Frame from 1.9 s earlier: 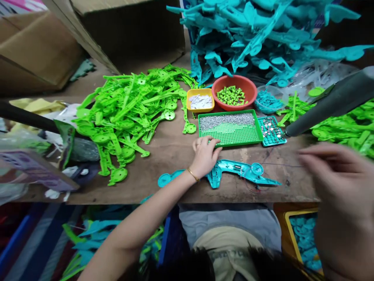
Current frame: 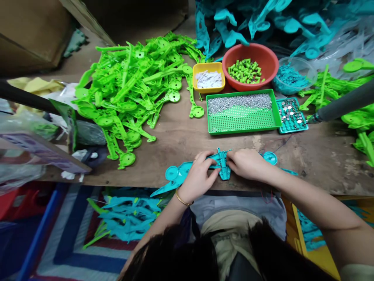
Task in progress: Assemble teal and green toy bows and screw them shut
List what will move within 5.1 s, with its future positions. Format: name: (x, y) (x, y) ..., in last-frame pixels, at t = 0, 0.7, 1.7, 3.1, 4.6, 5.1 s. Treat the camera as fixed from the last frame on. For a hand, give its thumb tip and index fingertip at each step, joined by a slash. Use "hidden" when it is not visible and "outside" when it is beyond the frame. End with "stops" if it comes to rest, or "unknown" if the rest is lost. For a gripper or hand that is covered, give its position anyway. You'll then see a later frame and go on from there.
teal toy bow body half: (223, 162) (221, 162) (233, 159) (231, 160) (238, 160) (241, 158)
thin red and black wire: (275, 150) (265, 192) (263, 179) (223, 160) (173, 159) (182, 151)
left hand: (219, 168)/(219, 167) (201, 163)/(201, 165) (221, 159)/(222, 162) (212, 151)/(211, 155) (218, 168)/(219, 162) (219, 165)/(220, 166)
right hand: (229, 160)/(230, 162) (231, 169)/(228, 168) (255, 158)/(252, 152) (235, 168)/(236, 167) (268, 155)/(260, 149) (289, 158)/(286, 156)

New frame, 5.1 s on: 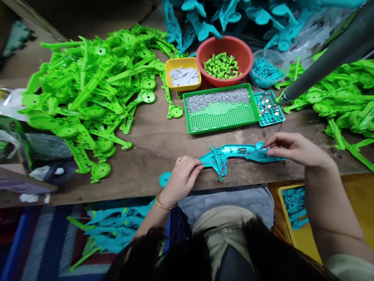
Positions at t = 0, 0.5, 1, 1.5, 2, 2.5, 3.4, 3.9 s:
teal toy bow body half: (219, 158) (217, 156) (208, 160) stops
green plastic bow limb: hidden hidden hidden (83, 173) (79, 156) (86, 201) (112, 185) (108, 188)
thin red and black wire: (161, 156) (153, 155) (168, 157) (147, 158) (150, 157) (180, 155) (182, 155) (191, 158)
left hand: (201, 167)/(203, 167) (193, 160)/(194, 163) (164, 190)/(157, 179) (139, 176)/(137, 171) (74, 158)/(77, 152) (82, 209)/(83, 201) (112, 187)/(115, 176) (156, 177)/(151, 164)
right hand: (266, 152)/(264, 150) (281, 118)/(281, 115) (275, 128)/(275, 121) (149, 152)/(153, 150) (184, 152)/(188, 150) (185, 156)/(190, 155) (185, 156)/(189, 155) (192, 158)/(196, 157)

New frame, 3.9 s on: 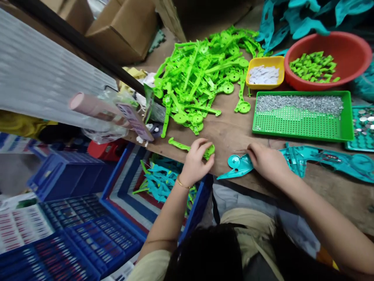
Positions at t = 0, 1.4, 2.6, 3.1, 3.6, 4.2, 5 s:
green plastic bow limb: (192, 148) (215, 158) (217, 158) (216, 158) (217, 158) (219, 158) (220, 161)
thin red and black wire: (244, 151) (222, 162) (221, 160) (220, 157) (222, 158) (222, 158) (226, 162)
left hand: (215, 155)/(216, 143) (210, 163)/(213, 161) (212, 158)/(214, 153) (210, 154)/(212, 153) (212, 154)/(212, 154) (211, 154)/(211, 153) (220, 163)/(225, 161)
right hand: (248, 152)/(250, 152) (229, 162)/(233, 162) (226, 171)/(225, 169) (227, 165)/(226, 164) (228, 163)/(226, 163) (228, 162)/(226, 163) (230, 164)/(228, 166)

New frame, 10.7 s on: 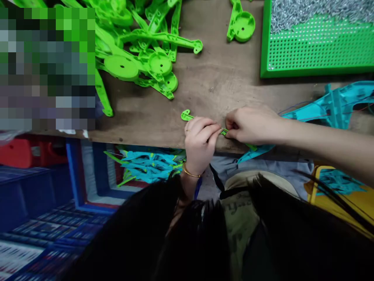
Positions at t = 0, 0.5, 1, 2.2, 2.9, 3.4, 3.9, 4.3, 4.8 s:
thin red and black wire: (224, 129) (227, 133) (224, 130) (225, 130) (225, 129) (225, 131) (223, 129) (228, 132) (238, 132)
left hand: (220, 129)/(221, 130) (222, 130)/(222, 129) (221, 130)/(223, 130) (224, 130)/(225, 132) (221, 129)/(223, 129) (220, 128)/(223, 130) (220, 128)/(222, 129) (220, 129)/(221, 128) (232, 147)/(236, 138)
right hand: (227, 134)/(230, 132) (237, 137)/(236, 135) (230, 130)/(230, 132) (230, 132)/(230, 133) (230, 131)/(233, 130) (227, 131)/(233, 131) (227, 134)/(230, 132) (240, 141)/(238, 140) (249, 135)/(249, 135)

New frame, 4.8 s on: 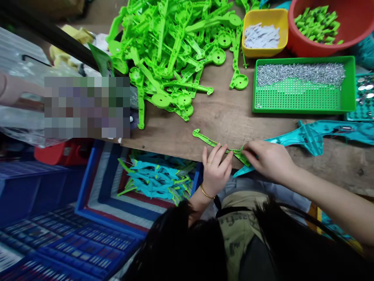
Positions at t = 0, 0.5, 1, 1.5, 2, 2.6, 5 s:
teal toy bow body half: (310, 136) (309, 135) (312, 132) (319, 134) (320, 133) (316, 133) (315, 139)
green plastic bow limb: (221, 148) (222, 148) (225, 145) stops
thin red and black wire: (235, 150) (237, 150) (258, 142) (264, 144) (263, 142) (273, 141) (231, 146)
left hand: (230, 162)/(234, 154) (228, 162)/(233, 153) (268, 163)/(261, 148) (267, 162)/(264, 148) (267, 161)/(264, 148) (266, 160)/(264, 148) (198, 128)/(201, 124)
right hand: (244, 152)/(245, 153) (257, 147)/(260, 149) (262, 147)/(264, 149) (271, 141)/(271, 145) (272, 140)/(273, 144) (288, 135)/(287, 140) unknown

